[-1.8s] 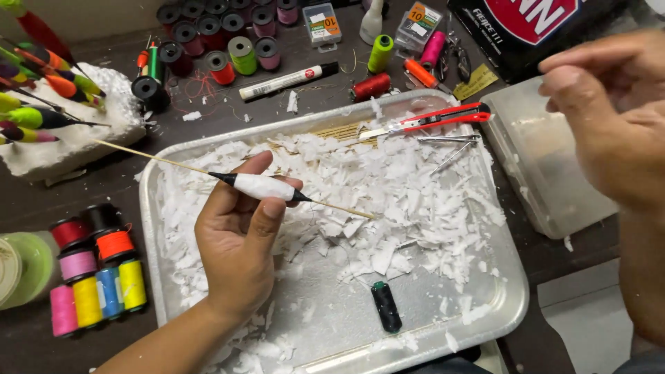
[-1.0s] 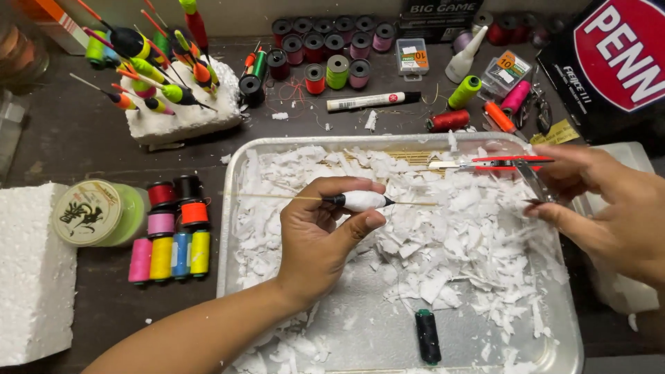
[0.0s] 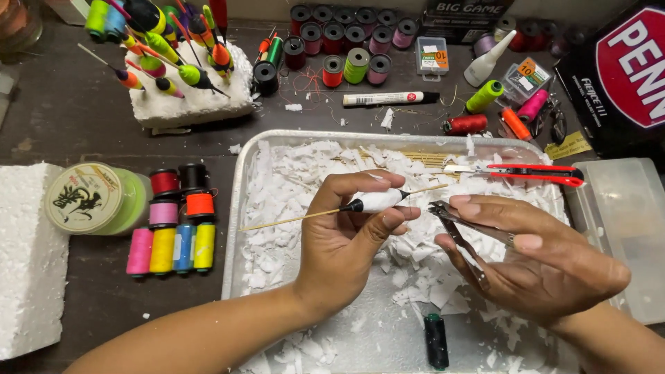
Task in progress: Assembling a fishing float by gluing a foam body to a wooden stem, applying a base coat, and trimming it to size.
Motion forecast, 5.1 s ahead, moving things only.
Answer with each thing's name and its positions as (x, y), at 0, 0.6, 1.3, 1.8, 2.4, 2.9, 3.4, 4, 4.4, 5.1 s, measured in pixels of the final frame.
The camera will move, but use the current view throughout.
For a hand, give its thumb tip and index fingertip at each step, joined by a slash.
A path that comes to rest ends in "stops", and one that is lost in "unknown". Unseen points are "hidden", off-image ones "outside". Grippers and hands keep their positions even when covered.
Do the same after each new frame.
white foam float on wooden stem: (377, 201) (389, 209) (390, 208) (390, 203) (391, 204) (393, 204) stops
metal nail clipper: (468, 236) (463, 237) (463, 240) (462, 245) (464, 245) (466, 246) (462, 245) (485, 250) (473, 247) (472, 249)
left hand: (399, 215)/(385, 191) (406, 224)/(385, 201) (409, 223)/(386, 203) (407, 219)/(391, 197) (407, 219)/(393, 198) (410, 221)/(394, 199) (414, 224)/(398, 200) (414, 225)/(398, 198) (413, 225)/(396, 204) (414, 224)/(393, 203)
right hand: (440, 249)/(524, 236) (435, 253)/(480, 242) (433, 254)/(512, 259) (496, 273)/(481, 241) (443, 279)/(513, 251) (450, 276)/(514, 258) (473, 284)/(508, 263) (489, 273)/(484, 226) (448, 250)/(472, 231) (528, 278)/(474, 237)

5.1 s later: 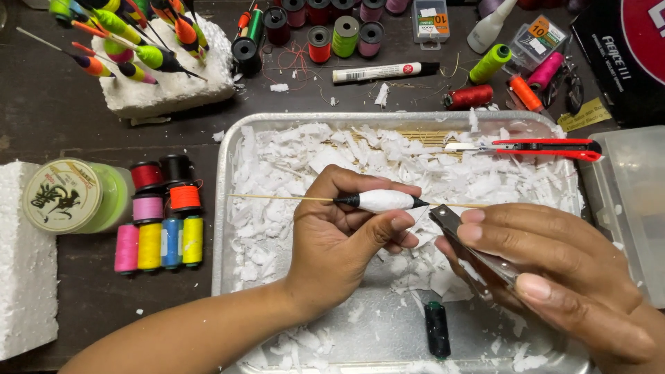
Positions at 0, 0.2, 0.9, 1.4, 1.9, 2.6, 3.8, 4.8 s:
white foam float on wooden stem: (383, 201) (384, 199) (384, 197) (385, 196) (386, 195) (378, 185) (398, 211) (376, 183)
metal nail clipper: (472, 244) (465, 242) (459, 238) (460, 239) (461, 235) (600, 222) (496, 223) (592, 239)
left hand: (406, 219)/(382, 195) (407, 217)/(383, 194) (406, 215)/(386, 193) (408, 215)/(386, 192) (408, 212)/(385, 190) (394, 198)/(384, 173) (420, 234)/(389, 212) (392, 199)/(378, 174)
right hand: (536, 277)/(474, 230) (463, 289)/(504, 255) (500, 273)/(492, 260) (500, 261)/(469, 222) (493, 263)/(497, 255) (540, 183)/(539, 168) (438, 210)/(441, 208) (551, 221)/(521, 229)

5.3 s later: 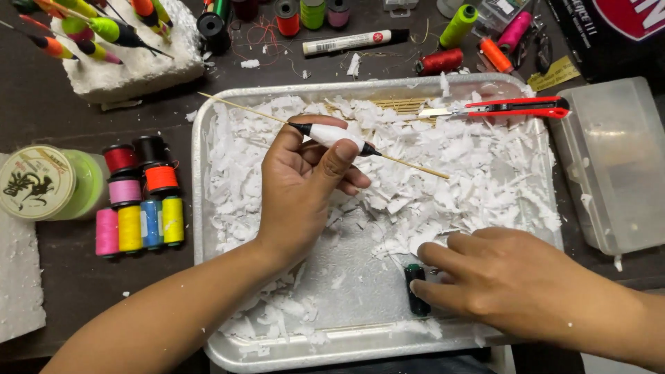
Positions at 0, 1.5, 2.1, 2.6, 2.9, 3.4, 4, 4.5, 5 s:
white foam float on wooden stem: (336, 137) (319, 122) (334, 127) (346, 130) (342, 132) (345, 133) (361, 141) (371, 147) (434, 121)
metal nail clipper: hidden hidden (618, 41) (625, 85) (629, 107) (635, 141) (647, 140) (664, 139) (664, 139)
black thread spool with green core: (418, 290) (598, 11) (528, 74) stops
left hand: (350, 144)/(341, 128) (311, 128)/(310, 97) (326, 130)/(323, 119) (337, 135)/(334, 118) (333, 135)/(333, 118) (345, 141)/(332, 118) (357, 152)/(350, 129) (367, 157)/(369, 138) (337, 192)/(327, 196)
right hand: (448, 286)/(426, 282) (608, 29)/outside (568, 53)/(593, 24) (592, 132)/(626, 99) (590, 131)/(625, 111) (614, 142)/(612, 144) (454, 174)/(469, 182) (394, 215)/(383, 209) (425, 186)/(426, 192)

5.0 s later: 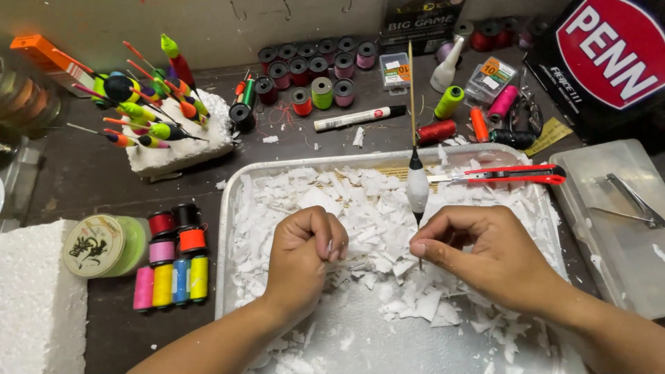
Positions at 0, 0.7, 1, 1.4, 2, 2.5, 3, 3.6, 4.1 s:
white foam float on wooden stem: (417, 189) (407, 190) (407, 190) (407, 190) (406, 189) (399, 197) (397, 199) stops
left hand: (333, 253)/(321, 258) (303, 199)/(337, 224) (329, 210)/(336, 204) (332, 228)/(326, 228) (329, 229)/(327, 226) (329, 231)/(327, 226) (330, 229)/(328, 226) (332, 214)/(336, 210) (327, 206)/(338, 221)
right hand: (412, 247)/(415, 252) (410, 241)/(408, 243) (409, 238)/(407, 242) (408, 240)/(405, 242) (409, 241)/(405, 242) (406, 247)/(408, 248) (405, 249)/(409, 250) (403, 250)/(407, 251) (403, 252)/(406, 255)

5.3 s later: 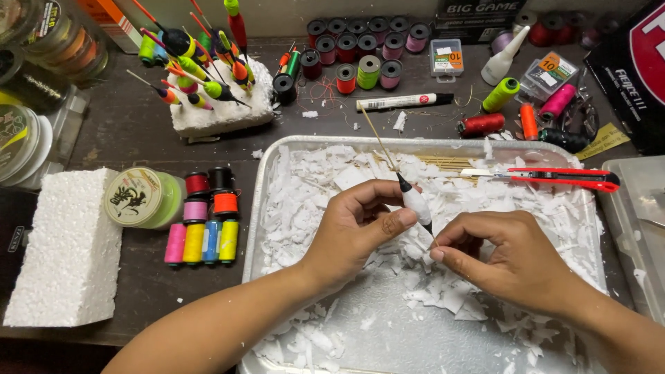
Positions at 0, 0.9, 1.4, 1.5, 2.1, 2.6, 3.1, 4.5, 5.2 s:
white foam float on wooden stem: (417, 206) (388, 191) stops
left hand: (413, 218)/(414, 196) (381, 193)/(397, 183) (378, 189)/(398, 177) (378, 189)/(396, 177) (380, 191)/(397, 179) (381, 190)/(397, 177) (377, 187)/(396, 174) (387, 194)/(400, 174) (382, 190)/(398, 175)
right hand: (434, 254)/(437, 255) (445, 240)/(439, 250) (443, 238)/(439, 248) (441, 241)/(442, 252) (433, 293)/(450, 287) (431, 297)/(440, 283) (432, 300)/(444, 289) (448, 276)/(477, 285) (447, 276)/(478, 285)

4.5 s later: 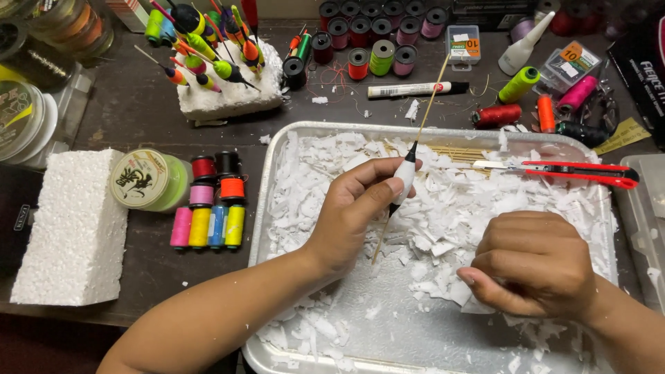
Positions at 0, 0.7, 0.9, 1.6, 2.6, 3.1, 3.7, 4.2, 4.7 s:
white foam float on wooden stem: (403, 181) (400, 181) (400, 181) (400, 182) (424, 166) (416, 164) (412, 193) (408, 195) (397, 205)
neon yellow thread spool: (235, 225) (235, 225) (235, 225) (235, 225) hidden hidden (515, 237) (481, 204) (468, 217)
left hand: (400, 183)/(413, 163) (395, 179)/(411, 165) (395, 180)/(410, 165) (397, 183)/(405, 164) (394, 167)/(398, 154) (378, 162)/(374, 159) (412, 194)/(420, 180) (401, 195)/(424, 190) (423, 204)/(414, 210)
right hand: (461, 269)/(490, 279) (460, 268)/(491, 279) (461, 270)/(493, 278) (499, 264)/(500, 269) (220, 227)/(235, 235) (197, 229)/(204, 236) (546, 230)/(549, 199) (502, 194)/(490, 185) (484, 216)/(479, 202)

